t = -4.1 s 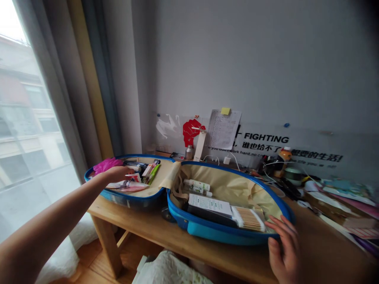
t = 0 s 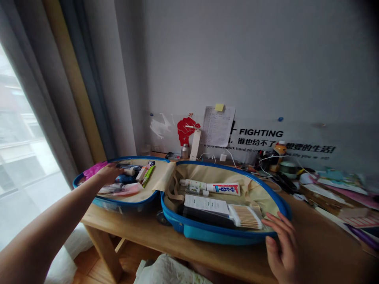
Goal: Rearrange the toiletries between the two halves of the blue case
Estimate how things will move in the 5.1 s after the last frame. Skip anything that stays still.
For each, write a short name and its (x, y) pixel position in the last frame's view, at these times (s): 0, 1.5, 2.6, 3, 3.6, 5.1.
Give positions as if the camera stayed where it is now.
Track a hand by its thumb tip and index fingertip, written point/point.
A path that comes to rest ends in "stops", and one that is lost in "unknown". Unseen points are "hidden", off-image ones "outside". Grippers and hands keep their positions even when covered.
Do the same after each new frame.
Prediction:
small blue bottle: (125, 179) (226, 195) (227, 196) (232, 198) (227, 196) (227, 196)
left hand: (117, 181)/(122, 175) (223, 200)/(222, 192) (219, 200)/(226, 192) (225, 199)/(230, 194) (207, 162)/(210, 160) (203, 198)/(210, 197)

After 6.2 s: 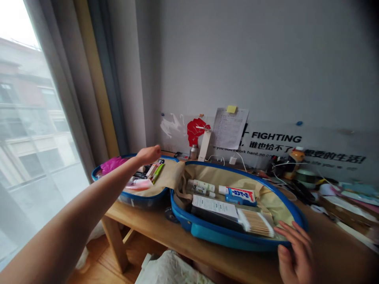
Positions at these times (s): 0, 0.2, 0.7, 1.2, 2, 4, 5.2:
slim beige bottle: (138, 168) (138, 168) (139, 168) (161, 176) (205, 193) (201, 193) (201, 193)
small cream tube: (152, 170) (152, 170) (152, 170) (152, 170) (152, 170) (152, 168) (202, 180)
left hand: (160, 153)/(160, 154) (137, 160)/(141, 158) (139, 171)/(139, 166) (142, 160)/(144, 158) (201, 196)/(204, 192) (159, 170)/(156, 168) (203, 181)/(203, 176)

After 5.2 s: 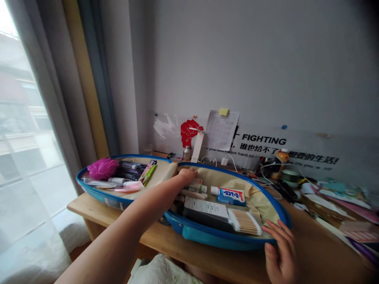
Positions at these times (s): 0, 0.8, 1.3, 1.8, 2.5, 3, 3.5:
small pink bottle: (133, 185) (133, 185) (133, 185) (135, 184) (170, 157) (215, 191) hidden
left hand: (196, 182)/(195, 177) (187, 164)/(186, 159) unknown

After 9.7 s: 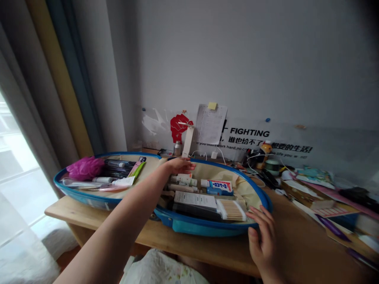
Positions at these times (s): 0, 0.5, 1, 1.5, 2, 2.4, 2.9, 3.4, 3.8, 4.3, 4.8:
left hand: (193, 163)/(192, 162) (207, 182)/(204, 178) (205, 185)/(206, 187) (203, 193)/(206, 194) (202, 193)/(200, 190) (205, 194)/(203, 191) (205, 180)/(201, 178) (146, 162)/(147, 164) (114, 187)/(120, 181) (125, 183)/(122, 182) unknown

